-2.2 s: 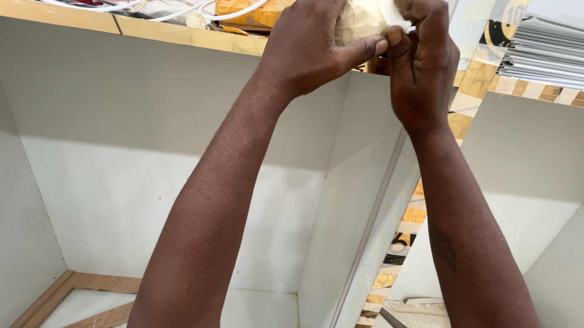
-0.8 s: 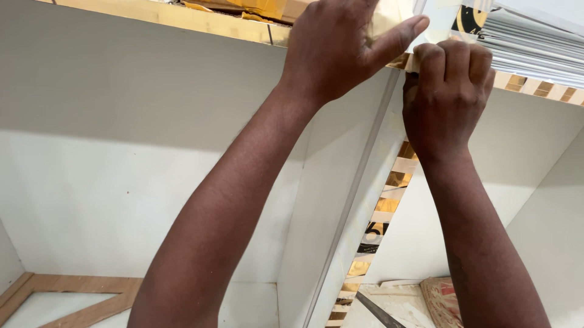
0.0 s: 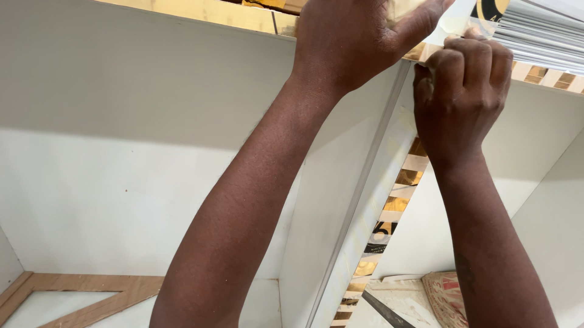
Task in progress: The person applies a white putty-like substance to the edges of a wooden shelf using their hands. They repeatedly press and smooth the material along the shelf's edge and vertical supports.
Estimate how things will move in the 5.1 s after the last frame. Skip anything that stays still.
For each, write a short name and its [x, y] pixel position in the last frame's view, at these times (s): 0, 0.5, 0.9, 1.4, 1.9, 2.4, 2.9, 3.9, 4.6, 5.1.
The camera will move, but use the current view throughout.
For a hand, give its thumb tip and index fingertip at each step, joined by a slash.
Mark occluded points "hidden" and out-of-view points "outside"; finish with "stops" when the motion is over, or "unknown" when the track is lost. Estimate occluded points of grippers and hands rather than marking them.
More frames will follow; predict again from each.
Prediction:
strip of masking tape: [431, 53] [431, 53] [431, 53] [431, 53] [431, 53] [431, 53] [429, 56] [447, 36] hidden hidden
left hand: [442, 9]/[405, 1] [445, 7]/outside [447, 5]/outside [451, 10]/outside [447, 5]/outside [447, 8]/[398, 5] [444, 7]/outside [447, 5]/outside [428, 34]/outside [429, 52]/outside
right hand: [448, 74]/[438, 70] [434, 65]/[435, 82] [441, 67]/[439, 77] [433, 64]/[431, 74] [427, 71]/[437, 78] [440, 60]/[437, 69] [444, 64]/[451, 75] [458, 19]/[467, 39] [469, 18]/[459, 20] unknown

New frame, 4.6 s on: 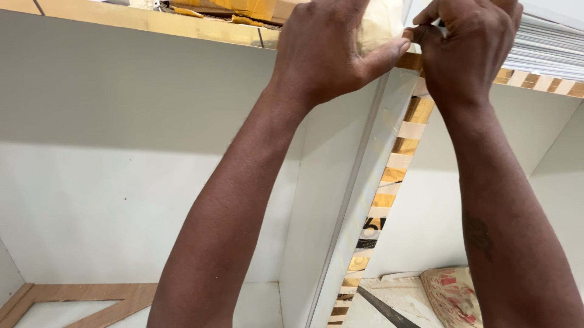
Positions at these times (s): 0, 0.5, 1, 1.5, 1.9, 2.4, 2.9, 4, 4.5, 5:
ball of cream masking tape: [380, 27] [385, 29] [387, 36] [385, 40] [382, 32] [381, 33] hidden [393, 123] [390, 126] [390, 127]
strip of masking tape: hidden hidden [423, 3] [419, 19] outside [401, 9] hidden hidden hidden hidden
left hand: [401, 45]/outside [402, 60]/outside [410, 75]/outside [407, 75]/outside [417, 80]/outside [400, 73]/outside unknown

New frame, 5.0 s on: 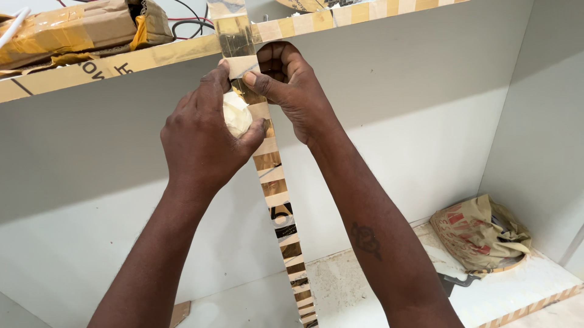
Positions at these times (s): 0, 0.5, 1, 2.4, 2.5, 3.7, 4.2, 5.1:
ball of cream masking tape: [235, 115] [235, 117] [236, 115] [234, 121] [238, 123] [222, 185] [217, 210] [229, 218]
strip of masking tape: [243, 67] [243, 67] [243, 67] [237, 63] [240, 59] [163, 174] [221, 198] [233, 213]
left hand: [259, 122]/[222, 66] [259, 124]/[221, 66] [258, 125]/[220, 65] [263, 131]/[207, 58] [264, 136]/[215, 66] [204, 160]/[227, 158] [166, 201]/[232, 179] [204, 206]/[217, 175]
right hand: [248, 78]/[258, 56] [249, 78]/[258, 65] [249, 77]/[258, 61] [262, 62]/[259, 64] [266, 59]/[266, 61] [198, 182]/[202, 174] [265, 186]/[258, 187] [266, 205]/[266, 201]

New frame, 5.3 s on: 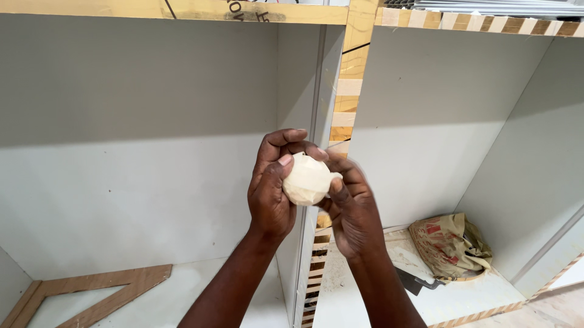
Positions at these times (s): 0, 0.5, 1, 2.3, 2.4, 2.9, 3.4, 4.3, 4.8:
ball of cream masking tape: [307, 180] [324, 183] [301, 87] [307, 135] [308, 139] [305, 158] [314, 216] [299, 257] [284, 272]
strip of masking tape: [349, 87] [349, 87] [349, 87] [349, 99] [349, 106] [418, 100] [371, 188] [331, 280] [299, 287]
left hand: [288, 161]/[302, 133] [309, 161]/[327, 159] [316, 81]/[322, 56] [332, 105]/[322, 113] [336, 105]/[324, 112] [305, 119]/[307, 119] [293, 175]/[319, 166] [265, 235]/[308, 225] [263, 270]/[287, 250]
right hand: [339, 182]/[329, 160] [314, 208]/[337, 179] [336, 189]/[333, 182] [337, 98]/[353, 94] [348, 94]/[356, 96] [424, 97]/[412, 99] [374, 182]/[370, 179] [310, 278]/[311, 253] [287, 293]/[290, 262]

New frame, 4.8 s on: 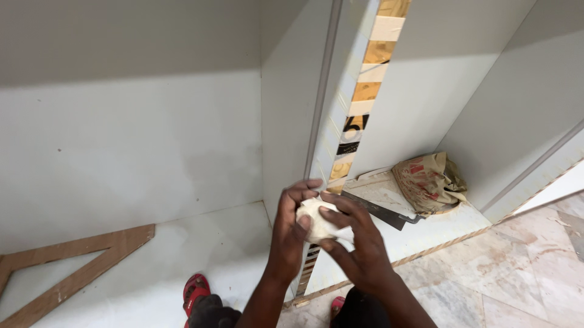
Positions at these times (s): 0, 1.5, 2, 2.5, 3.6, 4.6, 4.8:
ball of cream masking tape: [317, 220] [297, 194] [305, 202] [300, 205] [284, 197] [284, 195] [286, 200]
strip of masking tape: [387, 28] [387, 28] [387, 28] [387, 28] [387, 28] [408, 46] [422, 51]
left hand: [300, 220]/[313, 198] [298, 203]/[297, 171] [307, 208]/[306, 179] [278, 194]/[301, 177] [275, 192]/[280, 172] [270, 190]/[280, 171] [268, 191]/[285, 173]
right hand: [321, 242]/[323, 209] [371, 0]/outside [370, 9]/[364, 6] [376, 1]/[357, 2] [402, 37]/[431, 20] [409, 38]/[418, 55] [437, 45]/[435, 54]

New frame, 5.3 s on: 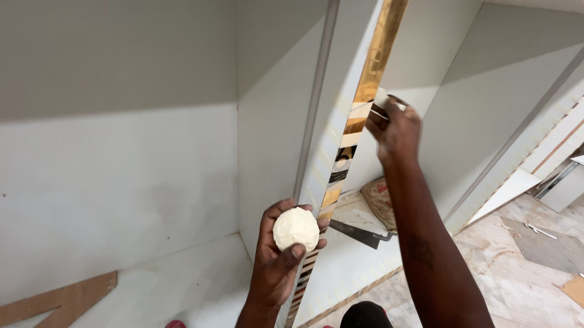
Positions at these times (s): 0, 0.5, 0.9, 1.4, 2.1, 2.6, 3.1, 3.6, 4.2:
ball of cream masking tape: [296, 231] [316, 241] [332, 246] [328, 245] [322, 241] [327, 251] [318, 239] [328, 242] [330, 247]
strip of masking tape: [389, 100] [359, 196] [333, 206] [334, 214] [346, 234] [355, 248] [337, 240] hidden hidden
left hand: [298, 243]/[293, 202] [333, 265]/[310, 205] [349, 276]/[330, 208] [345, 271]/[324, 219] [341, 266]/[318, 214] [349, 291]/[326, 224] [318, 268]/[312, 218] [315, 243]/[322, 216] [312, 233]/[321, 225]
right hand: [388, 102]/[386, 99] [362, 194]/[364, 188] [348, 213]/[340, 200] [349, 216]/[345, 201] [345, 241]/[344, 229] [344, 258]/[343, 237] [319, 269]/[325, 219] [328, 261]/[325, 228] [323, 265]/[325, 226]

